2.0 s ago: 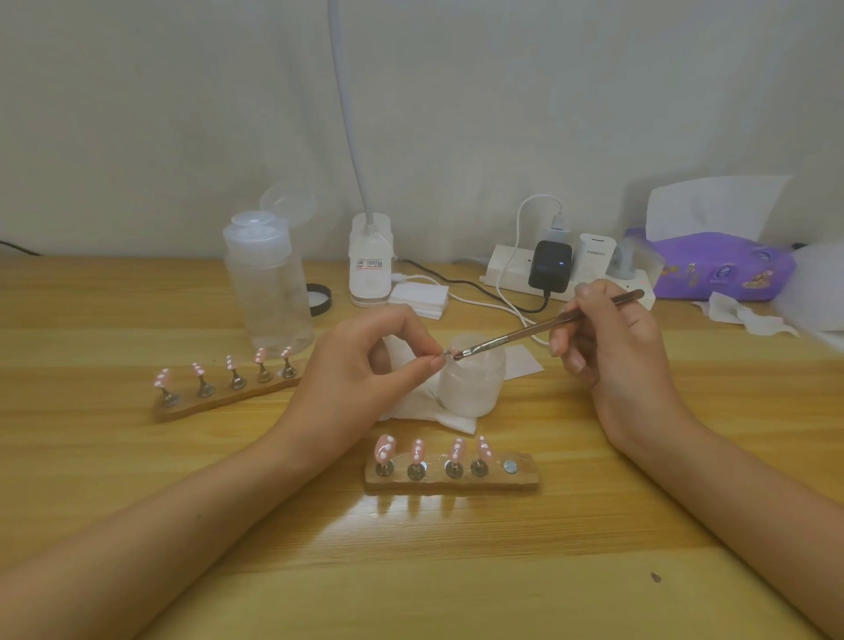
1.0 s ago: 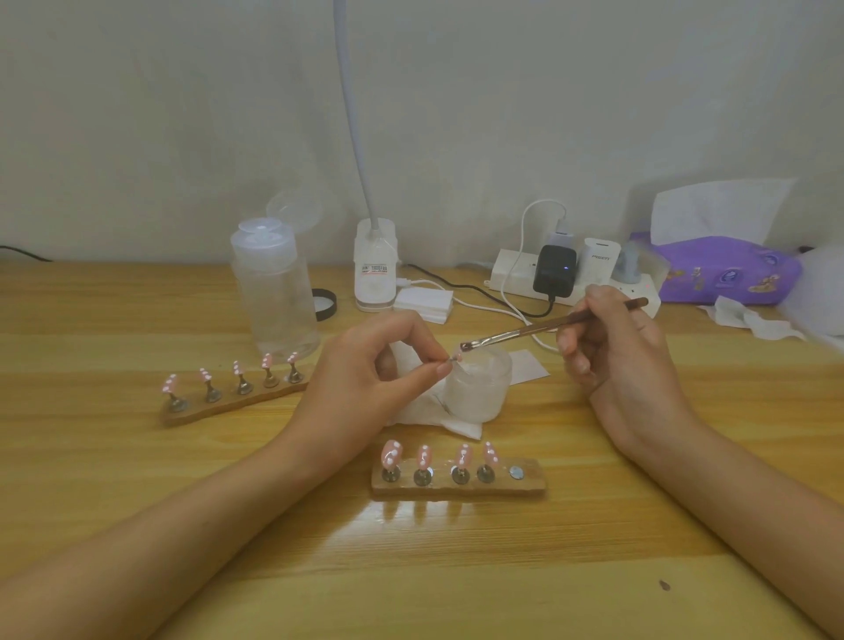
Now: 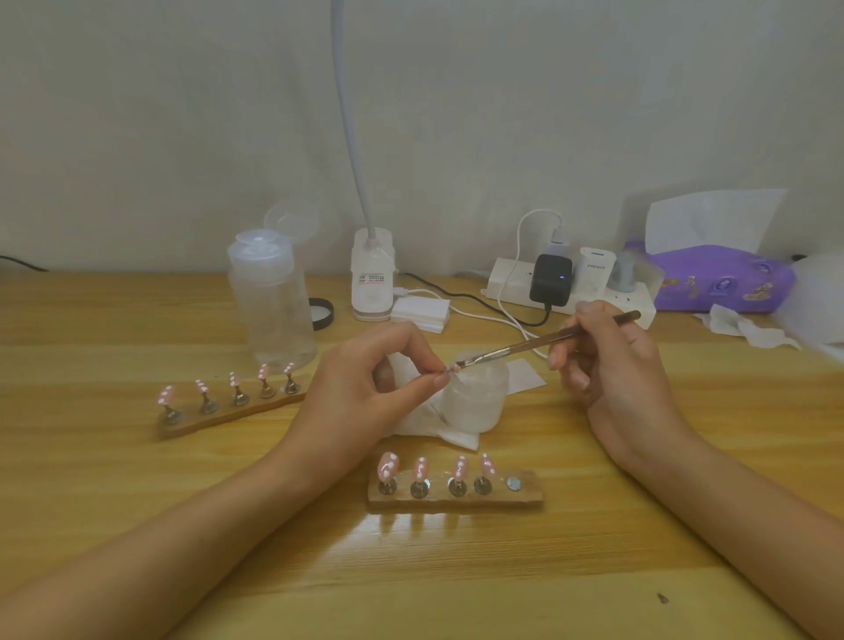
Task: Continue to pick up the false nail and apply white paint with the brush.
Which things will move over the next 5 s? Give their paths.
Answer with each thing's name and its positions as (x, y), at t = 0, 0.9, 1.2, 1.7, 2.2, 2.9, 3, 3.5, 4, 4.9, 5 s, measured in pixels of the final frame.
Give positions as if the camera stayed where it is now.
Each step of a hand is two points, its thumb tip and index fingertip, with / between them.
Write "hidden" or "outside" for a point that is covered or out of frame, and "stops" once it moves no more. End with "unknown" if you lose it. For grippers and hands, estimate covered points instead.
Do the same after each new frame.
brown-handled nail brush: (549, 339) (548, 337) (548, 338) (548, 338) (556, 337) (604, 327) (619, 326) (556, 291) (505, 337) (477, 330) (504, 320)
small pink dotted false nail on metal stand: (452, 368) (452, 370) (452, 371) (450, 368) (452, 369) (450, 372) (450, 370) (435, 349) (413, 324) stops
small frosted jar: (475, 395) (475, 395) (475, 395) (475, 395) (475, 395) (475, 395) (475, 395) (475, 395) (472, 392) (445, 390) (447, 393)
left hand: (445, 375)/(437, 377) (446, 377)/(437, 377) (445, 379)/(438, 377) (446, 377)/(440, 379) (451, 381)/(440, 381) (446, 383)/(438, 387) (445, 382)/(437, 386) (437, 363)/(424, 368) (413, 337)/(404, 344) stops
right hand: (579, 297)/(570, 326) (581, 297)/(569, 324) (581, 297)/(571, 324) (579, 295)/(568, 325) (590, 294)/(582, 323) (627, 299)/(618, 302) (643, 294)/(632, 298) (529, 333)/(547, 313) (472, 421)/(510, 359) (447, 419)/(484, 362) (471, 400)/(511, 348)

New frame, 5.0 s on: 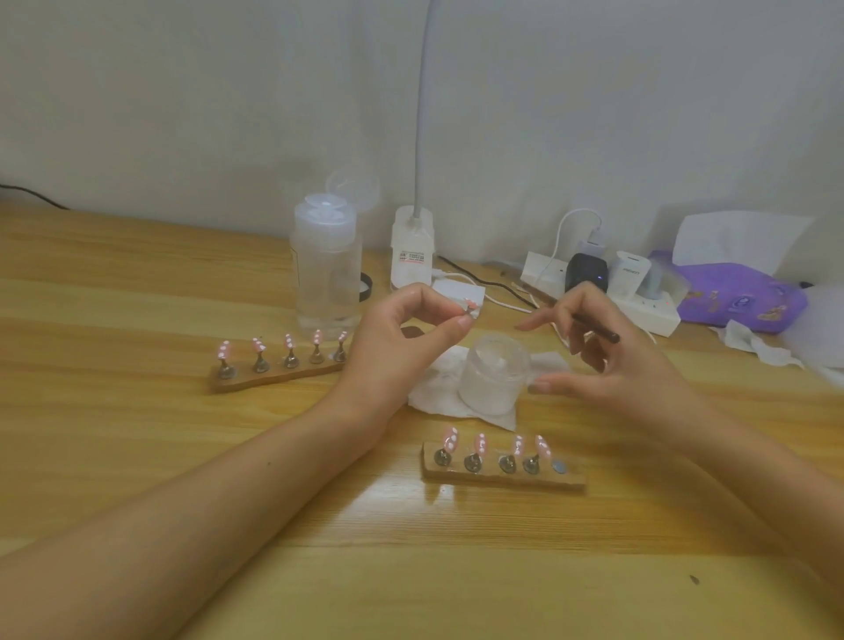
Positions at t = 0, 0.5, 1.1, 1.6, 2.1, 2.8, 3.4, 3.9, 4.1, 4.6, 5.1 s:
brown-handled nail brush: (567, 311) (598, 277) (581, 328) (598, 334) (587, 333) (588, 332) (586, 331) (588, 332) (585, 339) (586, 342) (656, 314)
small pink dotted false nail on metal stand: (471, 309) (475, 318) (478, 332) (470, 339) (475, 343) stops
left hand: (471, 320)/(461, 326) (473, 329)/(465, 330) (475, 342)/(470, 342) (469, 346)/(464, 340) (468, 348)/(461, 351) (466, 350)/(461, 351) (465, 350)/(460, 353) stops
right hand: (527, 384)/(568, 339) (641, 252)/(594, 268) (561, 293)/(572, 330) (607, 298)/(613, 321) (607, 299)/(617, 332) (608, 304)/(609, 330) (609, 302)/(608, 330) (604, 301)/(612, 331) (596, 303)/(612, 336) (594, 304)/(612, 337) (657, 285)/(676, 305)

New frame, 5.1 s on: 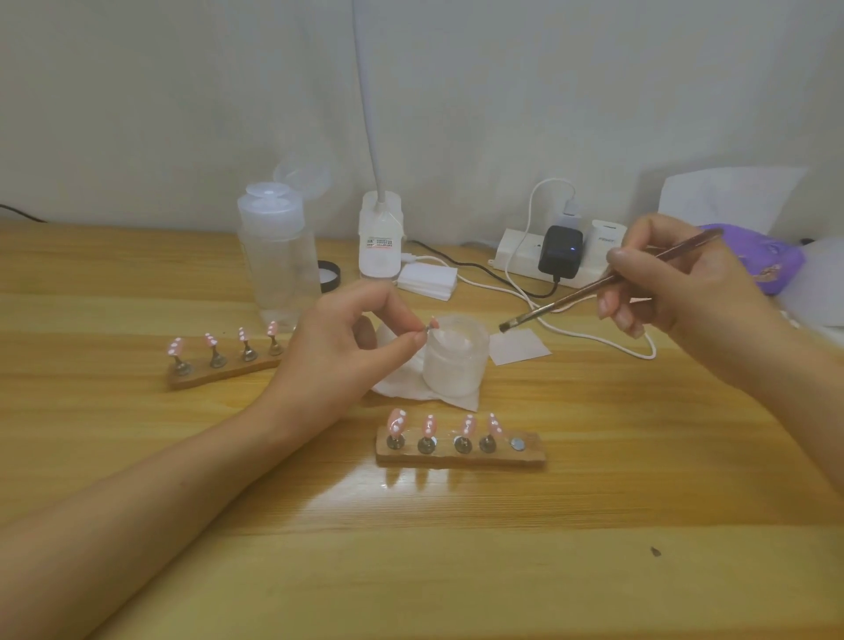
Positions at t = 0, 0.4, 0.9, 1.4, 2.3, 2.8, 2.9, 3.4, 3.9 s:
brown-handled nail brush: (611, 280) (618, 303) (502, 246) (477, 223) (578, 366) (563, 369) (563, 368) (580, 371) (576, 371)
small pink dotted false nail on metal stand: (433, 326) (435, 325) (458, 301) (466, 285) (536, 430) (525, 426) (524, 428) (530, 428) (529, 419)
left hand: (422, 336)/(414, 340) (423, 336)/(414, 339) (435, 320)/(413, 300) (430, 315)/(400, 292) (354, 211)/(377, 241) (405, 466)/(412, 385) (400, 456)/(411, 390) (407, 453)/(417, 398) (400, 465)/(419, 385)
right hand: (609, 249)/(630, 269) (604, 287)/(599, 300) (451, 308)/(493, 284) (413, 280)/(469, 259) (532, 450)/(576, 416) (518, 437)/(565, 418) (518, 433)/(563, 416) (532, 456)/(567, 422) (540, 460)/(580, 426)

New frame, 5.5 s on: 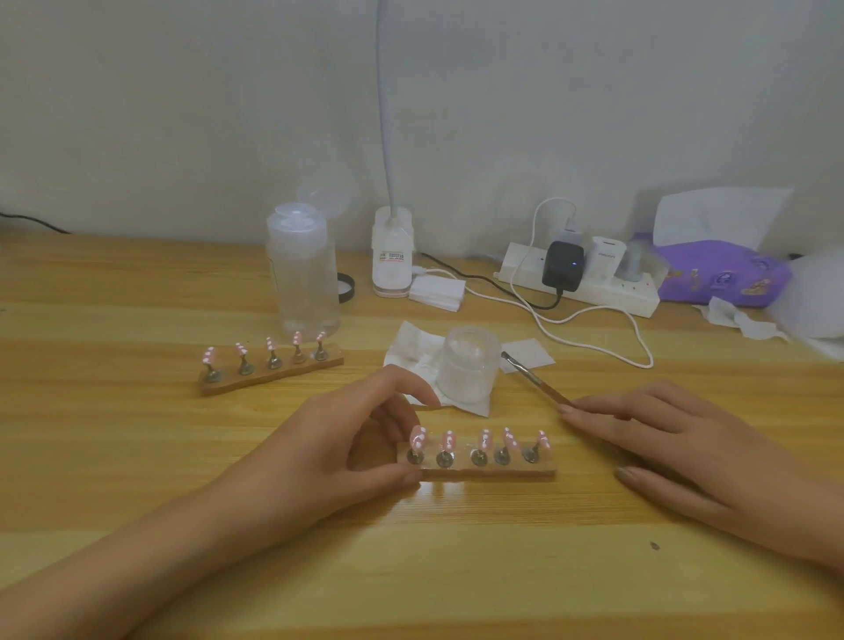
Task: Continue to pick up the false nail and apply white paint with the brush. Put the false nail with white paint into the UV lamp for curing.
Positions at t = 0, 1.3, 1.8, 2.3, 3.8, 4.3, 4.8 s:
small pink dotted false nail on metal stand: (537, 446) (546, 447) (581, 446) outside outside stops
wooden holder with pink false nails: (477, 461) (479, 451) (512, 446) (789, 386) (813, 363) (813, 363) (806, 367)

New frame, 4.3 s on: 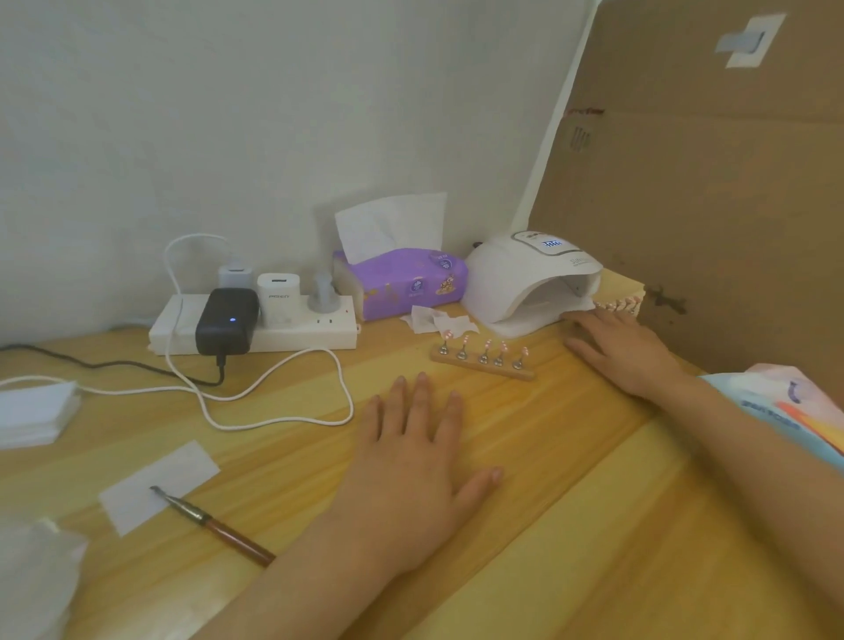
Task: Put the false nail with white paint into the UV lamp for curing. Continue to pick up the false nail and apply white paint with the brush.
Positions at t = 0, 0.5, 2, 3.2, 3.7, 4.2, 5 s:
brown-handled nail brush: (253, 550) (253, 550) (253, 550) hidden (225, 501) (177, 345) (178, 400)
wooden holder with pink false nails: (483, 363) (482, 363) (541, 304) (541, 304) hidden hidden hidden
right hand: (570, 340)/(566, 318) (536, 384)/(518, 355) (548, 251)/(535, 226) unknown

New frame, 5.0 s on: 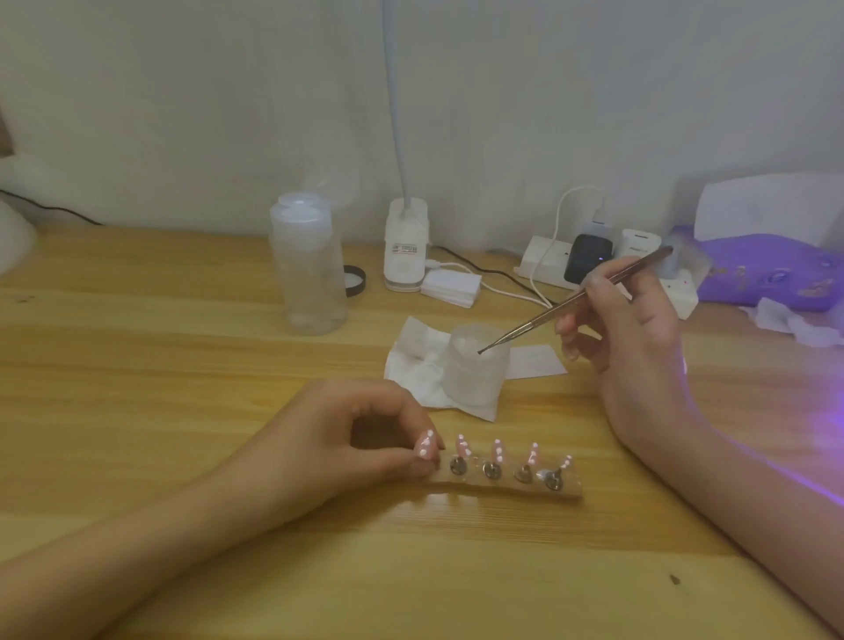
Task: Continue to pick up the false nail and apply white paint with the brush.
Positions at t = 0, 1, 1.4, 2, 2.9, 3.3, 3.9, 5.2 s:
brown-handled nail brush: (575, 301) (570, 312) (571, 313) (568, 308) (553, 317) (562, 313) (563, 312) (553, 315)
large pink dotted false nail on metal stand: (426, 446) (433, 320) (440, 332) (457, 347) stops
left hand: (432, 463)/(431, 461) (445, 318)/(437, 320) (442, 332)/(439, 327) (457, 351)/(437, 351) (449, 359)/(434, 357) (447, 360)/(436, 359) (459, 360)/(438, 358) (461, 362)/(436, 360)
right hand: (591, 274)/(594, 277) (567, 290)/(567, 293) (578, 294)/(582, 298) (578, 283)/(585, 296) (567, 291)/(571, 304) (576, 287)/(578, 299) (580, 285)/(581, 299) (577, 288)/(573, 301)

